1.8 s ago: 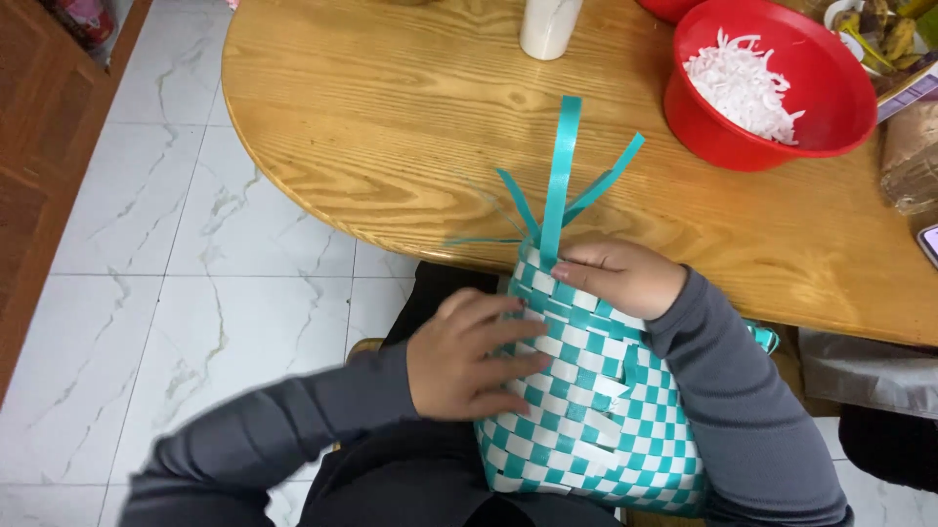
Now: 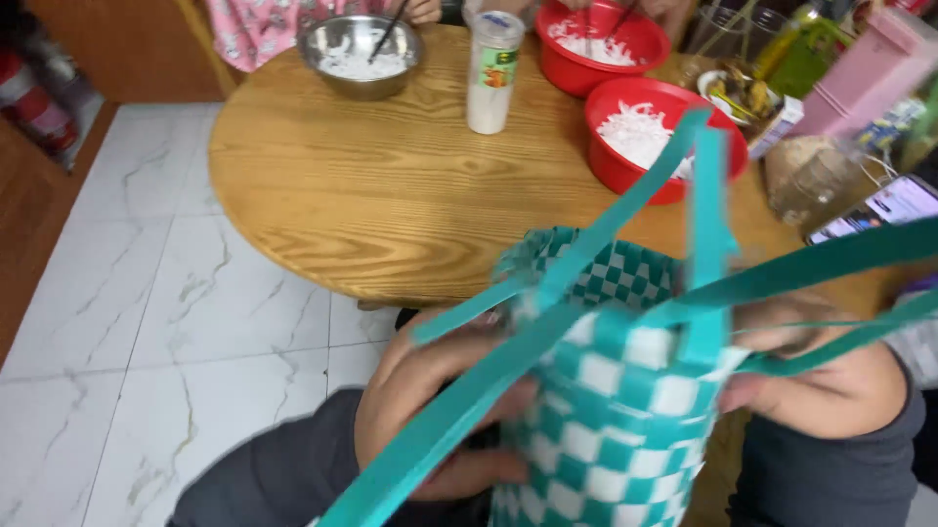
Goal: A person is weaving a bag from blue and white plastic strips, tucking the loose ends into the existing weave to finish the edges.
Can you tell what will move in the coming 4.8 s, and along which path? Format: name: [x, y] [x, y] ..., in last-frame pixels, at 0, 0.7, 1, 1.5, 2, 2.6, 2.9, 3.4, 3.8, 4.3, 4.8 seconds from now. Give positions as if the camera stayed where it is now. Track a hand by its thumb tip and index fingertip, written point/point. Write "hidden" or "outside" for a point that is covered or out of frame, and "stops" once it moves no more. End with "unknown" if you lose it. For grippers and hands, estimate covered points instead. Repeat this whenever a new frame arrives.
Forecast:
teal and white checkered woven bag: [608, 417] [490, 397] [522, 404] [546, 400] [551, 398] [552, 392] [552, 396] [548, 382] [544, 384] [552, 395] [550, 381]
left hand: [519, 480]/[520, 384] [493, 314]/[455, 266] [535, 331]/[511, 292] [535, 312]/[534, 287] [554, 322]/[551, 294] [531, 328]/[521, 296] [531, 327]/[520, 299] [485, 307]/[494, 292] [517, 341]/[518, 317] [545, 329]/[538, 293] [520, 319]/[496, 284]
right hand: [730, 391]/[704, 373] [508, 297]/[503, 274] [537, 327]/[538, 299] [605, 312]/[592, 305] [615, 327]/[595, 331] [568, 313]/[556, 321] [545, 341]/[553, 342] [555, 332]/[565, 339] [555, 327]/[553, 328] [556, 332]/[575, 341] [617, 277]/[590, 265]

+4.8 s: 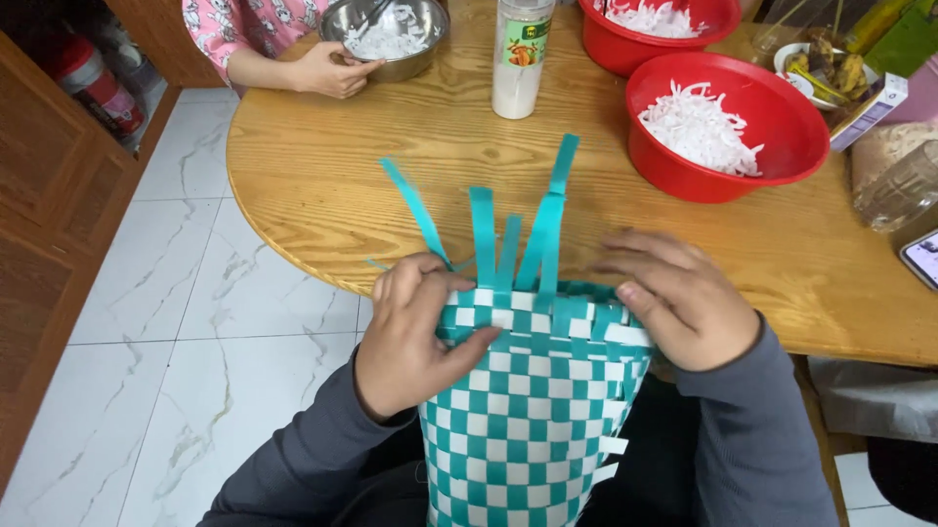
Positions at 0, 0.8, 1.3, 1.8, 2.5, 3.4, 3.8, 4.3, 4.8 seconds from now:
teal and white checkered woven bag: [525, 410] [505, 407] [503, 411] [501, 418] stops
left hand: [495, 331]/[468, 288] [488, 351]/[491, 350] [509, 279]/[507, 247] [499, 290]/[508, 302] [520, 309]/[519, 289] [520, 322]/[532, 307] [524, 323]/[530, 321] [519, 307]/[524, 304] [514, 314]/[531, 290]
right hand: [618, 286]/[589, 267] [543, 304]/[552, 301] [531, 310]/[537, 293] [503, 316]/[485, 309] [509, 315]/[496, 314] [522, 318]/[504, 319] [530, 323]/[511, 326] [528, 322]/[500, 315] [524, 318]/[492, 308]

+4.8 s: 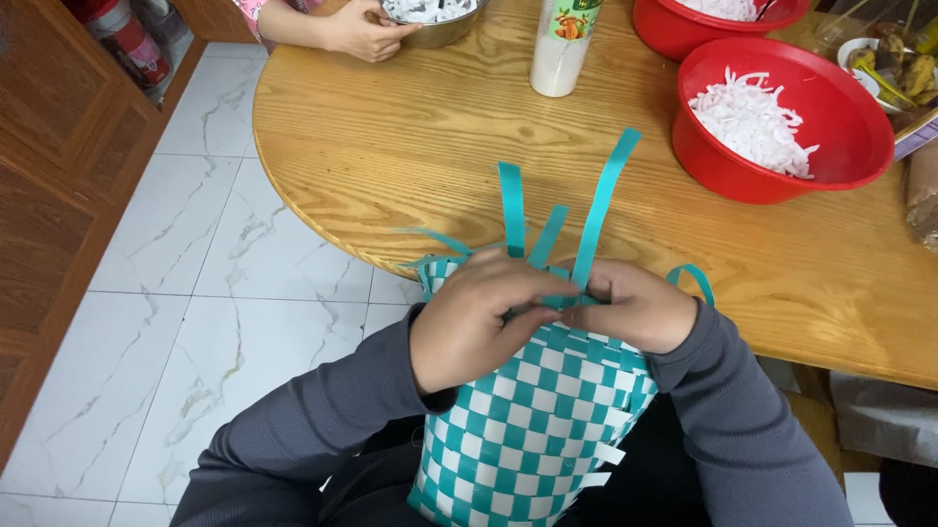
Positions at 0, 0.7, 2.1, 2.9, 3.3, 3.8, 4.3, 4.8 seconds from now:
left hand: [554, 309]/[577, 285] [561, 319]/[564, 327] [540, 407]/[540, 369] [523, 422]/[537, 366] [527, 387]/[541, 378] [513, 362]/[540, 348] [431, 300]/[439, 291] [449, 343]/[452, 337]
right hand: [559, 312]/[525, 298] [559, 317]/[535, 309] [546, 311]/[540, 306] [540, 304]/[524, 306] [544, 304]/[548, 319] [543, 295]/[546, 298] [556, 293]/[558, 318] [551, 291]/[517, 283]

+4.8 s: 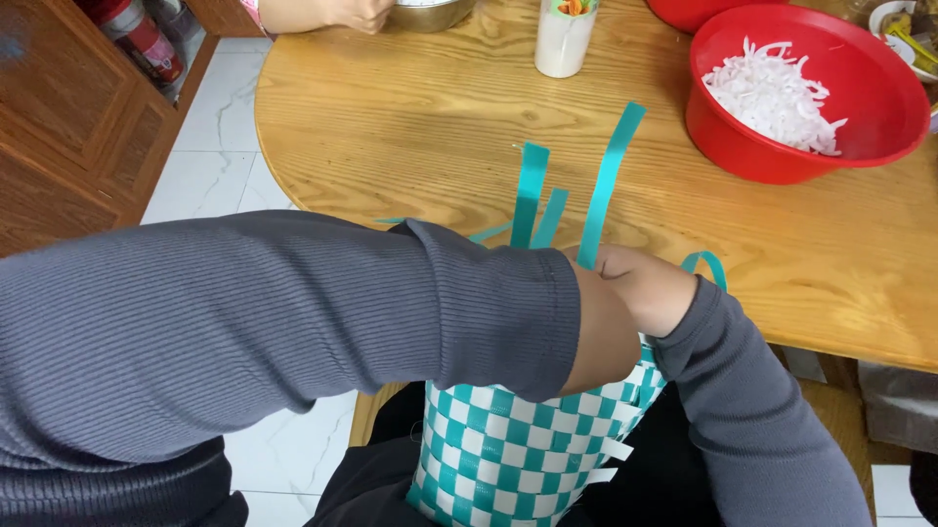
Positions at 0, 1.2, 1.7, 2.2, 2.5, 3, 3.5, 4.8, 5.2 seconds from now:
left hand: [455, 340]/[457, 334] [531, 330]/[519, 334] [529, 354]/[511, 367] [527, 414]/[537, 383] [531, 436]/[541, 409] [513, 433]/[520, 422] [510, 441]/[527, 432] [498, 323]/[529, 288] [511, 298]/[514, 269]
right hand: [554, 290]/[520, 281] [552, 292]/[537, 300] [558, 302]/[552, 308] [548, 287]/[572, 312] [549, 294]/[568, 318] [545, 308]/[572, 306] [548, 303]/[558, 309] [518, 308]/[505, 301] [530, 328]/[516, 325]

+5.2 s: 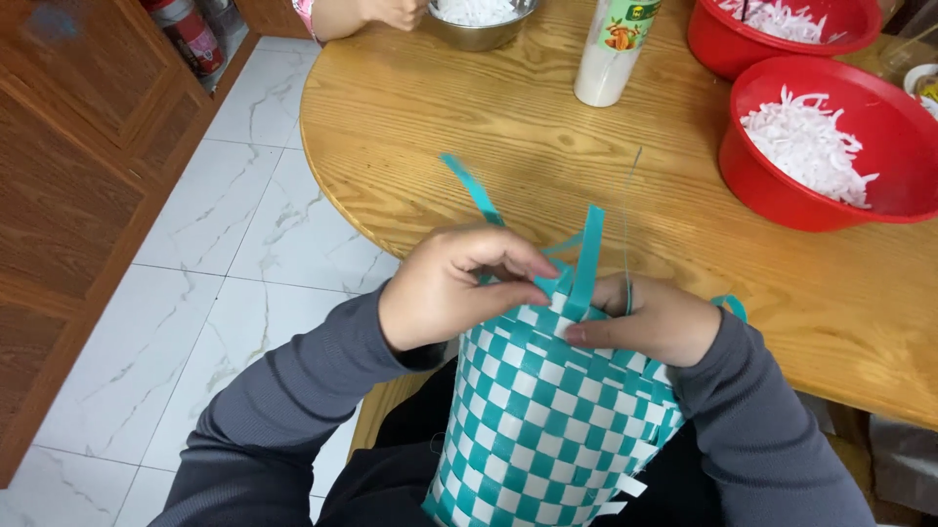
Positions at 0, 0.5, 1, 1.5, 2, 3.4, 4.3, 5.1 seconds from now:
left hand: [549, 302]/[556, 273] [554, 316]/[534, 323] [541, 327]/[540, 281] [537, 321]/[543, 316] [500, 417]/[507, 436] [513, 369]/[499, 393] [541, 304]/[568, 307] [551, 320]/[554, 314]
right hand: [558, 335]/[543, 332] [571, 338]/[551, 341] [564, 332]/[550, 331] [592, 281]/[650, 207] [573, 275]/[552, 272] [663, 208]/[672, 218] [649, 225]/[652, 217] [647, 247]/[697, 218]

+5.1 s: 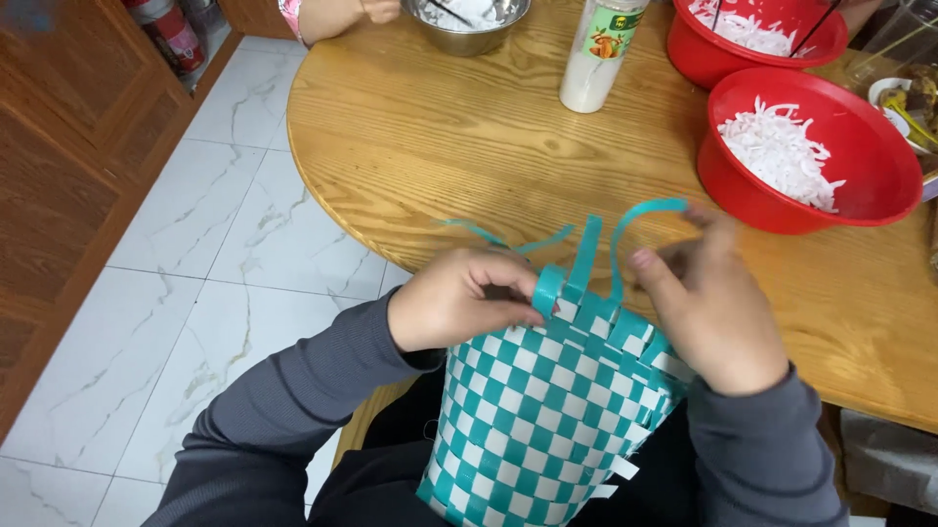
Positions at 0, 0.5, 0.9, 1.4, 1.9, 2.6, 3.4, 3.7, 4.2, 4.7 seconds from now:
left hand: [542, 322]/[546, 315] [546, 292]/[538, 284] [549, 302]/[541, 294] [542, 311]/[534, 305] [550, 323]/[539, 314] [559, 297]/[539, 307] [552, 310]/[531, 326] [553, 329]/[542, 322] [551, 375]/[544, 354] [526, 445]/[518, 439]
right hand: [634, 250]/[681, 222] [563, 319]/[545, 303] [575, 328]/[548, 312] [581, 342]/[554, 324] [582, 352]/[555, 334] [580, 355]/[555, 334] [564, 358]/[598, 364] [578, 361]/[575, 359] [580, 355]/[553, 345] [580, 373]/[558, 359]

